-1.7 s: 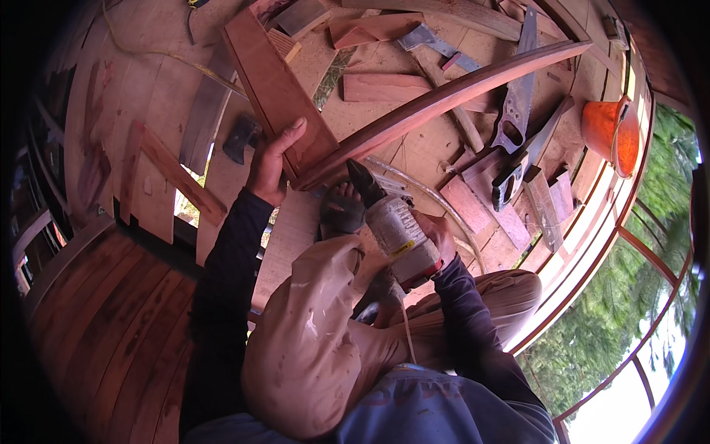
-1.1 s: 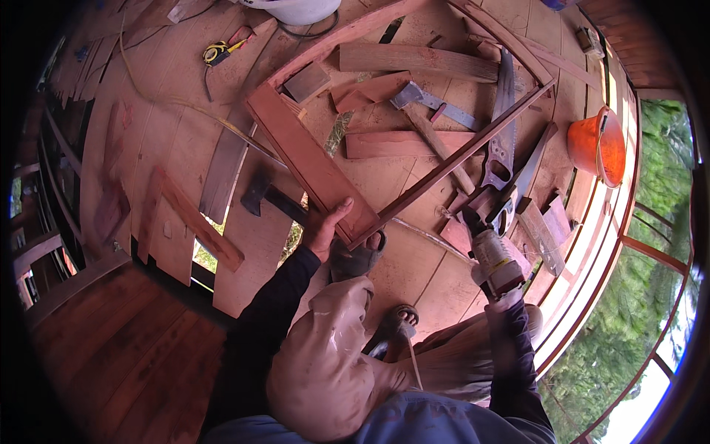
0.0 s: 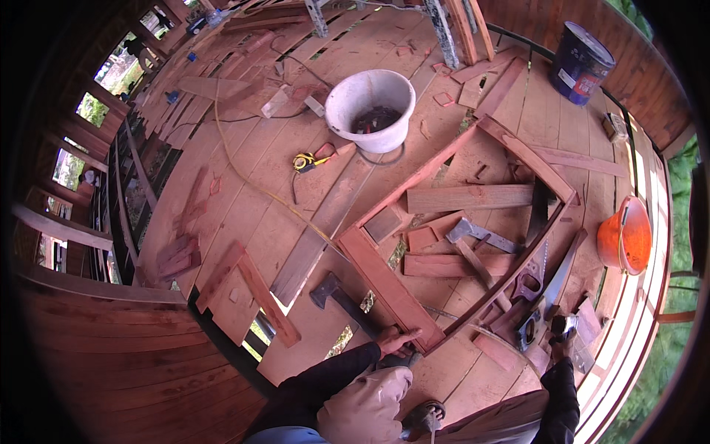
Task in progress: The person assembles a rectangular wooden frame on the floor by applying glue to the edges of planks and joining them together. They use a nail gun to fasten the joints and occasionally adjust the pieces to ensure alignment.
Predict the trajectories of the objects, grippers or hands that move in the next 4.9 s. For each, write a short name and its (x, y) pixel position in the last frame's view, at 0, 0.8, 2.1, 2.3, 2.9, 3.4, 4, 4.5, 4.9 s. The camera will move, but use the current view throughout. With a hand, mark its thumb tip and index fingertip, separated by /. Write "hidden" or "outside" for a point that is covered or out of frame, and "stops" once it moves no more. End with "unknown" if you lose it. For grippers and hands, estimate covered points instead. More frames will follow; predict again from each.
rectangular wooden frame: (457, 228) (448, 230) (447, 248) (447, 251) (436, 254) (431, 263) stops
pneumatic nail gun: (562, 327) (550, 333) (550, 332) (556, 330) (496, 349) (470, 363) (470, 360) stops
left hand: (409, 333)/(405, 338) (399, 271)/(391, 270) (354, 268)/(335, 260) (404, 316)/(400, 311) (412, 318)/(405, 308) (411, 316)/(395, 298) stops
right hand: (541, 338)/(559, 322) (538, 344)/(562, 325) (531, 357)/(558, 333) (536, 349)/(561, 332) (485, 374)/(490, 351) (465, 386)/(466, 374) (465, 383)/(468, 369) stops

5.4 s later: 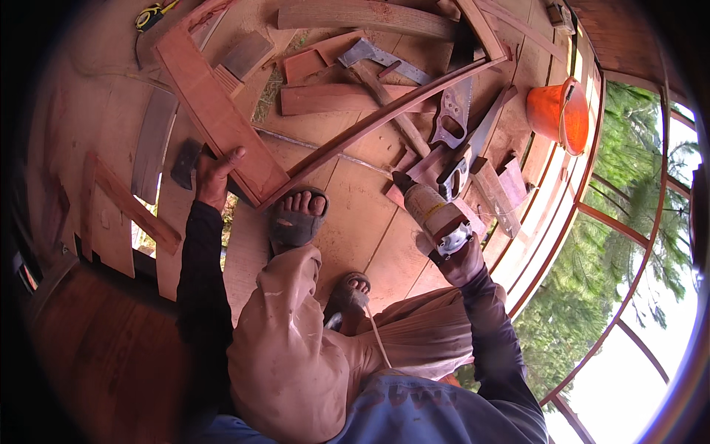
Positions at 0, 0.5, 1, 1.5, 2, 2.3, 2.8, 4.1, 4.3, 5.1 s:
rectangular wooden frame: (322, 72) (287, 65) (302, 60) (292, 62) (285, 65) (282, 65) (286, 67) (300, 56) stops
pneumatic nail gun: (435, 216) (418, 219) (479, 165) (485, 94) (475, 89) (475, 86) (478, 84) (493, 84) (491, 83) (507, 92)
left hand: (239, 152)/(235, 138) (158, 164)/(162, 162) (203, 128)/(180, 116) (383, 113)/(355, 108) (385, 113)/(351, 113) stops
right hand: (426, 245)/(431, 220) (414, 247)/(425, 214) (466, 187)/(466, 172) (478, 116)/(474, 114) (473, 111)/(468, 106) (476, 110)/(474, 109) (474, 103)/(475, 107) (486, 99)/(483, 97) (485, 101)/(480, 93) (499, 110)/(498, 113)

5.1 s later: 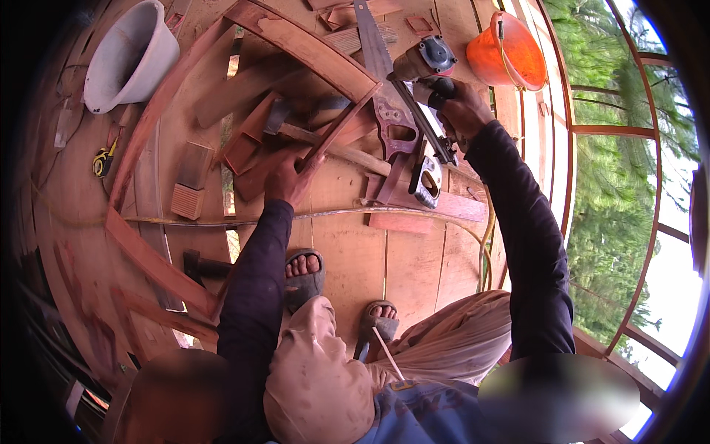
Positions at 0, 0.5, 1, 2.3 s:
rectangular wooden frame: (233, 147) (233, 140) (229, 147) (277, 91)
pneumatic nail gun: (425, 75) (471, 108) (448, 128) (445, 141)
left hand: (323, 158)/(301, 171) (301, 200)/(283, 193) (275, 234)/(262, 229) (179, 174)/(166, 180)
right hand: (426, 98)/(429, 99) (464, 126)/(483, 125) (439, 140)/(467, 127) (347, 193)/(355, 176)

